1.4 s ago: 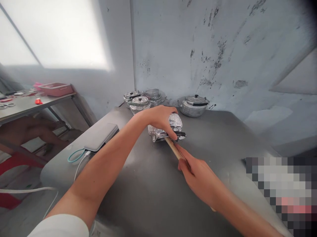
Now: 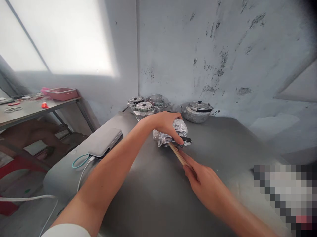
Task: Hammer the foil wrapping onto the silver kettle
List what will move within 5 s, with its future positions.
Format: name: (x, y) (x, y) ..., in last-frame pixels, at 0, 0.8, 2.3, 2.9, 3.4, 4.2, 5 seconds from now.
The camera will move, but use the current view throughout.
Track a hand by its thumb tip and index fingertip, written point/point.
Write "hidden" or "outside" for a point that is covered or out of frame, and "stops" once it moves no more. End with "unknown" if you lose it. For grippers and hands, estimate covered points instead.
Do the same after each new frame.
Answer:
wooden-handled hammer: (186, 165) (186, 166) hidden (194, 161) stops
left hand: (183, 143)/(183, 120) (182, 142)/(183, 120) (181, 140)/(184, 119) (181, 140)/(183, 120) (178, 139)/(182, 119) (173, 137)/(176, 118) (171, 137)/(176, 118)
right hand: (186, 165)/(178, 150) (186, 164)/(177, 157) unknown

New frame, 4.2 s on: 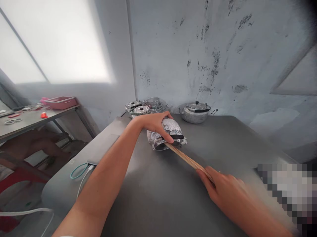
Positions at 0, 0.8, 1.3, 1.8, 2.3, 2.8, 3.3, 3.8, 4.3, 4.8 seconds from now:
foil-wrapped silver kettle: (165, 134) (164, 135) (163, 134) (164, 134) (159, 129) (168, 142) (173, 144) stops
wooden-handled hammer: (193, 163) (193, 162) (191, 162) (192, 163) (207, 151) (229, 136) (225, 148) (225, 170) (221, 168) (214, 188)
left hand: (170, 141)/(173, 121) (168, 140)/(173, 120) (170, 141)/(172, 120) (168, 140)/(172, 120) (165, 117)/(161, 113) (163, 125)/(163, 127) (182, 148)/(173, 146) (189, 145)/(171, 139) (186, 147)/(172, 139) (186, 148)/(172, 138)
right hand: (199, 173)/(209, 184) (199, 173)/(209, 185) (198, 173)/(207, 185) (199, 174)/(210, 186) (219, 163)/(234, 174) (230, 155)/(231, 161) (223, 158)/(218, 154) (226, 159)/(242, 180) (221, 158)/(235, 179) (208, 196)/(221, 193)

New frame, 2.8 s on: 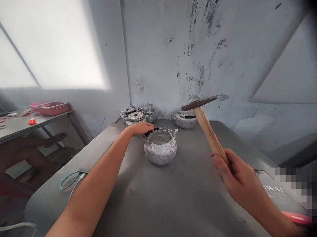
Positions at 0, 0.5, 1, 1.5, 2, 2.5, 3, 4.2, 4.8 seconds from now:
wooden-handled hammer: (212, 140) (209, 150) (210, 171) (208, 170) (201, 189) (209, 162) (201, 173) (204, 181) (200, 176)
left hand: (155, 131)/(156, 132) (172, 152)/(164, 150) (178, 149)/(162, 144) (176, 151)/(163, 144) (176, 152)/(163, 143) (180, 150)/(164, 142) (182, 147)/(164, 142) (178, 151)/(166, 142) (178, 151)/(165, 142)
right hand: (213, 157)/(214, 163) (207, 160)/(204, 157) (210, 161)/(224, 179) (207, 160)/(220, 179) (196, 197)/(207, 194) (206, 168)/(203, 163) (192, 174)/(204, 179) (194, 177)/(203, 181) (192, 175)/(202, 180)

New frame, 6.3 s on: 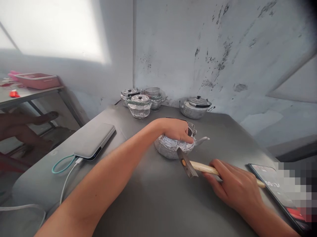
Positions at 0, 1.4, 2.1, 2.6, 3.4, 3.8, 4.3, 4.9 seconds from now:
foil-wrapped silver kettle: (174, 142) (174, 142) (174, 142) (177, 140) (176, 132) (180, 135) stops
wooden-handled hammer: (216, 171) (218, 177) (218, 179) (216, 181) (230, 168) (210, 168) (205, 178) (205, 175)
left hand: (192, 143)/(181, 132) (193, 142)/(180, 134) (192, 143)/(180, 133) (182, 118)/(175, 108) (190, 137)/(185, 116) (203, 148)/(197, 119) (203, 141)/(201, 125) (200, 137)/(196, 126)
right hand: (205, 171)/(215, 175) (204, 176)/(214, 180) (204, 179)/(214, 182) (203, 181)/(212, 183) (215, 164)/(215, 163) (206, 167)/(199, 163) (206, 179)/(190, 163) (209, 182)/(194, 167)

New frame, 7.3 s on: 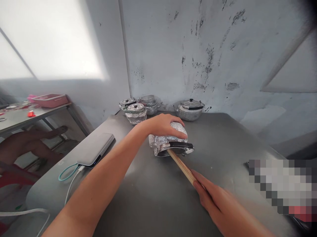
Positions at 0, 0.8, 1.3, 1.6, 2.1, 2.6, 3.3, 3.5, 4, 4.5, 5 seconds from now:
foil-wrapped silver kettle: (169, 138) (168, 139) (168, 138) (168, 138) (168, 138) (164, 141) (160, 134) stops
wooden-handled hammer: (189, 174) (189, 173) (188, 175) (189, 173) (187, 173) (190, 177) (179, 168) stops
left hand: (187, 138)/(185, 128) (187, 138)/(184, 127) (187, 138)/(184, 127) (187, 138)/(184, 128) (185, 140)/(185, 128) (181, 150)/(178, 123) (170, 144)/(173, 121) (170, 145)/(173, 122) (172, 146)/(173, 121) (170, 143)/(173, 121) (169, 143)/(172, 122)
right hand: (198, 183)/(186, 180) (197, 181)/(185, 178) (197, 180)/(184, 180) (196, 181)/(187, 181) (196, 183)/(186, 183) (191, 176)/(188, 187) (178, 166)/(171, 160) (177, 166)/(171, 157) (177, 166)/(171, 159) (178, 164)/(171, 157) (177, 166)/(171, 156)

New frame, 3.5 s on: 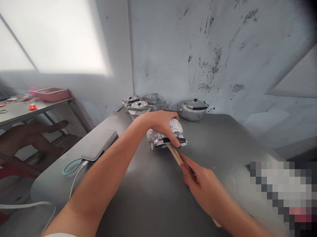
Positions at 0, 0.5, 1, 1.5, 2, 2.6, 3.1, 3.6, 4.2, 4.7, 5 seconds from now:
right hand: (182, 164)/(175, 156) (182, 165)/(175, 158) (183, 163)/(175, 156) (182, 165)/(175, 155) (184, 168)/(175, 156) (187, 172)/(176, 153) (188, 171)/(177, 153) (186, 170)/(178, 153) (186, 171)/(177, 155) (186, 167)/(179, 151) (184, 169)/(176, 153)

